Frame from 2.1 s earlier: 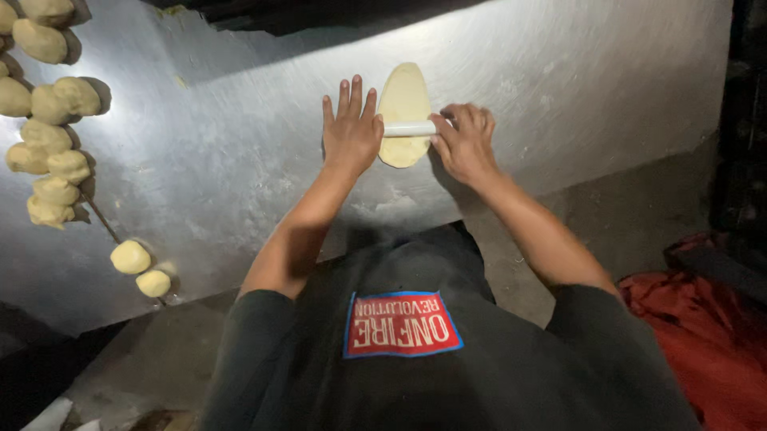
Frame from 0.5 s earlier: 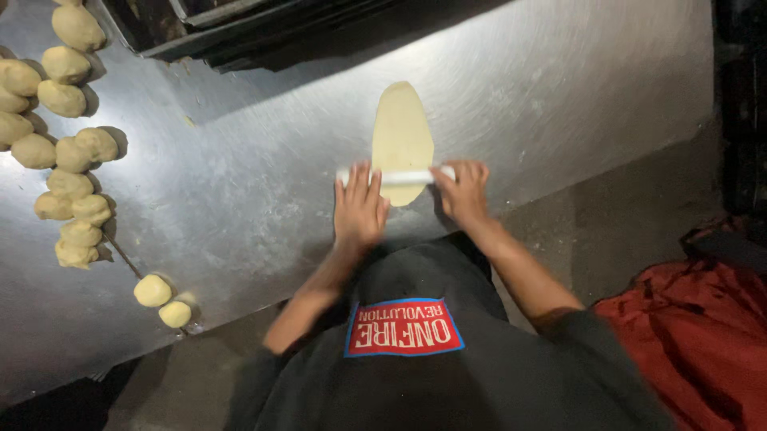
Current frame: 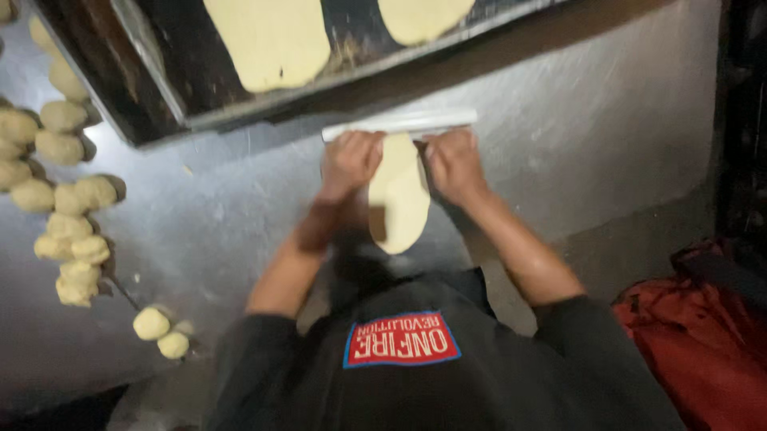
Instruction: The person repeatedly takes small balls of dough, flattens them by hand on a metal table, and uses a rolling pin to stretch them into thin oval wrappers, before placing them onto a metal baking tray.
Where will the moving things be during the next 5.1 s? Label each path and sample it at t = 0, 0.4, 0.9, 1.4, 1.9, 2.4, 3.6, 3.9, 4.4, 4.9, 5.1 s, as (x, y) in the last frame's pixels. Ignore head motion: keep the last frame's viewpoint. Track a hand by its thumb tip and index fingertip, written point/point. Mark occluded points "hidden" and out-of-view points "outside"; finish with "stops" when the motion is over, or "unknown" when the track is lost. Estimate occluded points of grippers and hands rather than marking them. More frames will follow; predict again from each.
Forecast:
white rolling pin: (400, 125) (400, 125) (400, 125) (400, 125) (400, 125) (400, 125) (400, 125) (390, 134) (372, 151) (355, 167) (353, 257)
piece of pale dough: (399, 194) (398, 210) (492, 216) outside outside outside hidden hidden hidden hidden hidden
piece of pale dough: (151, 323) (151, 323) (151, 323) (151, 323) (151, 323) (151, 323) (405, 196) (395, 195) (397, 207) stops
left hand: (382, 141)/(378, 134) (393, 170)/(387, 160) (506, 196)/(510, 146) outside outside (253, 230)/(247, 223) (275, 302)/(267, 295) (277, 303)/(272, 295) (402, 248)/(397, 220) (394, 258)/(393, 238) (371, 237)/(357, 218)
right hand: (425, 148)/(425, 131) (398, 174)/(406, 159) (553, 180)/(520, 162) outside outside outside (399, 230)/(396, 200) (377, 225)/(383, 188) (407, 245)/(399, 215) (418, 106)/(413, 86) (425, 207)/(414, 194)

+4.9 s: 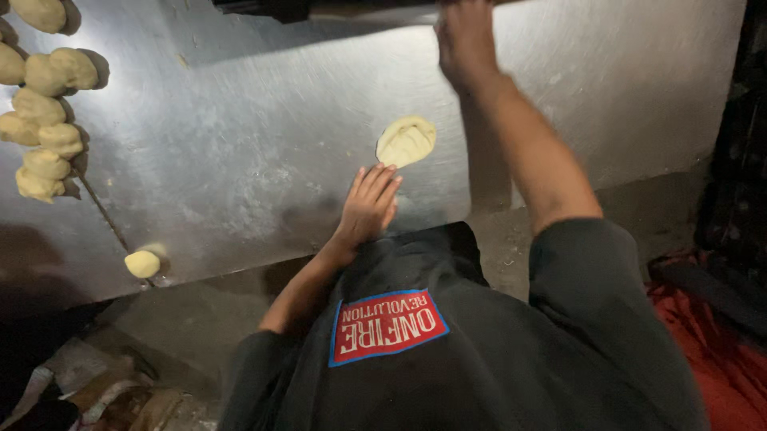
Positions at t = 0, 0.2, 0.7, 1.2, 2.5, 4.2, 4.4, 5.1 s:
white rolling pin: (389, 12) (379, 140) (398, 86) (403, 167) (398, 144) (418, 22) stops
piece of pale dough: (406, 141) (407, 141) (406, 116) (407, 119) (406, 124) hidden outside outside
left hand: (394, 200)/(396, 176) (374, 170)/(363, 145) (365, 61)/(356, 37) (377, 155)/(365, 123) (377, 153)/(367, 122) unknown
right hand: (442, 30)/(441, 3) (435, 145)/(426, 126) (449, 92)/(440, 69) (432, 157)/(438, 131) (436, 153)/(437, 133) outside outside outside

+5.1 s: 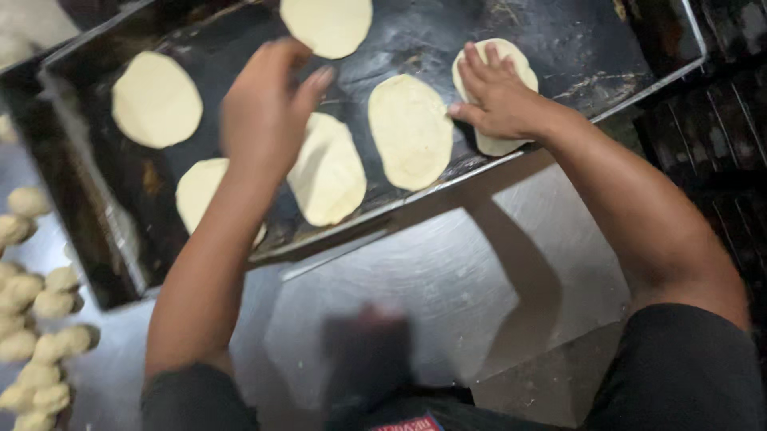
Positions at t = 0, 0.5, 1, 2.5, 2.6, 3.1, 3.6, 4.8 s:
white rolling pin: (339, 253) (339, 253) (339, 253) (339, 253) (339, 253) (339, 253) (328, 249) (353, 339)
piece of pale dough: outside outside outside (346, 327) (344, 337) (346, 335) (346, 334) (345, 323)
left hand: (322, 88)/(300, 68) outside outside/(250, 424) (306, 397)/(298, 381) (335, 376)/(325, 351) (351, 372)/(343, 345) (363, 393)/(353, 363) (316, 335)/(301, 313)
right hand: (454, 100)/(459, 55) (226, 373)/(211, 368) outside (331, 367)/(333, 331) (341, 365)/(336, 336) (357, 376)/(350, 348) (374, 260)/(363, 241) (374, 329)/(371, 307)

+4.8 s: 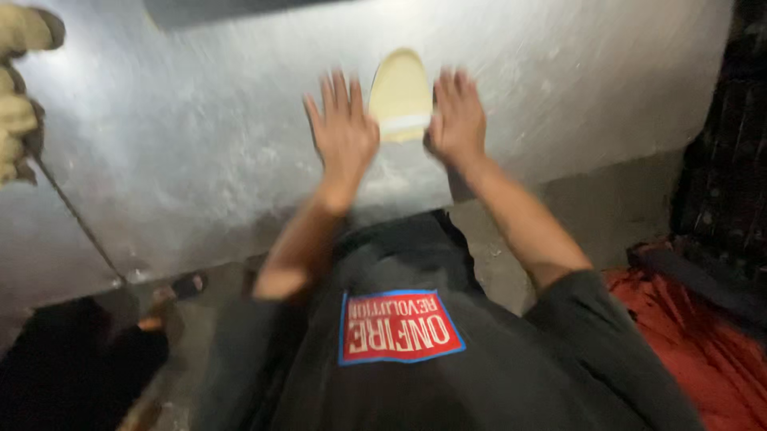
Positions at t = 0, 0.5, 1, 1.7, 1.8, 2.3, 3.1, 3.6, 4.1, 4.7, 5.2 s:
white rolling pin: (400, 123) (391, 130) (398, 121) (399, 50) (405, 133) (388, 12) outside stops
piece of pale dough: (400, 97) (400, 107) (401, 89) (401, 83) (400, 86) (399, 82) (426, 119) outside outside outside hidden
left hand: (363, 104)/(350, 69) (376, 140)/(355, 108) (365, 114)/(354, 77) (366, 28)/(357, 11) (378, 145)/(369, 115) outside (414, 100)/(416, 93) outside outside outside (134, 149)/(117, 141)
right hand: (435, 108)/(440, 78) (436, 130)/(431, 113) (433, 134)/(435, 110) (436, 71)/(440, 42) (438, 142)/(441, 116) (429, 18)/outside (447, 109)/(432, 110) outside outside outside outside

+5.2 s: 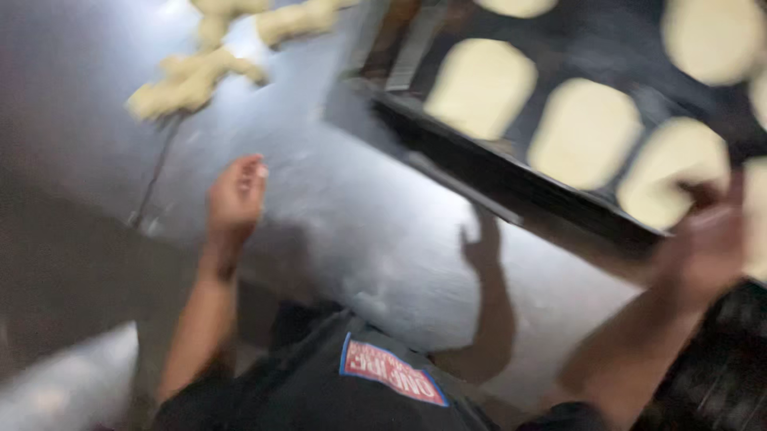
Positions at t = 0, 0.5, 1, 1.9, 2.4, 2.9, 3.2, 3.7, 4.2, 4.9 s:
white rolling pin: (465, 189) (465, 189) (465, 189) (465, 189) (465, 189) (465, 189) (465, 189) (465, 189) (393, 243) (409, 237)
piece of pale dough: (248, 71) (281, 59) (384, 242) (404, 254) (407, 245) (408, 251) (407, 251) (403, 247) (404, 252) (412, 234)
left hand: (261, 171)/(256, 159) (211, 204)/(205, 189) (219, 205)/(210, 187) (296, 239)/(285, 215) (301, 243)/(287, 215) (382, 268)/(392, 240) (388, 271)/(400, 251) (370, 303)/(388, 278) (374, 242)/(380, 215) (399, 202)/(404, 180)
right hand: (656, 203)/(665, 172) (266, 79)/(274, 43) (380, 256)/(396, 236) (392, 263)/(409, 242) (370, 262)/(400, 235) (376, 267)/(398, 244) (396, 274)/(405, 257) (433, 259)/(436, 251) (420, 269)/(427, 252) (451, 245)/(457, 235)

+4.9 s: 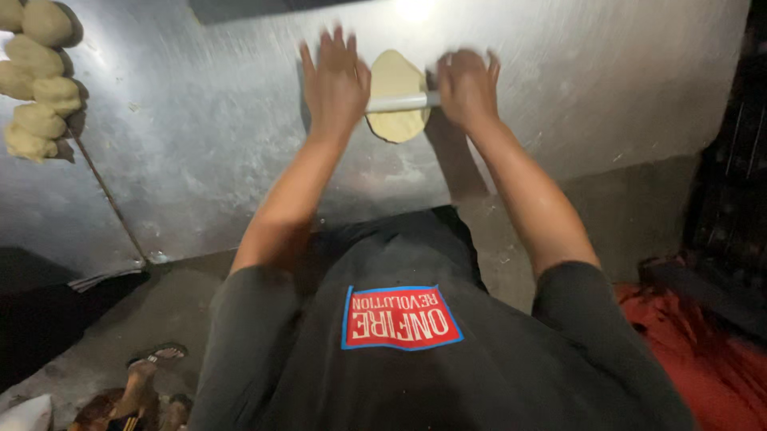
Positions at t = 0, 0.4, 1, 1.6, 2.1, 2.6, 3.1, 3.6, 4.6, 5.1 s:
white rolling pin: (395, 103) (398, 161) (379, 39) (392, 112) (399, 149) (383, 27) outside stops
piece of pale dough: (397, 97) (396, 114) (397, 99) (397, 109) (398, 101) (396, 97) (395, 114) (395, 127) outside outside
left hand: (357, 71)/(345, 42) (365, 162)/(350, 133) (343, 5)/outside (368, 111)/(352, 79) (374, 157)/(362, 124) outside/(344, 2) (388, 71)/(379, 48) (384, 91)/(389, 88) outside outside
right hand: (443, 75)/(442, 59) (435, 158)/(437, 136) (424, 55)/(423, 28) (430, 115)/(425, 97) (438, 156)/(436, 135) (425, 37)/(423, 10) (401, 81)/(398, 59) (416, 105)/(406, 95) outside outside

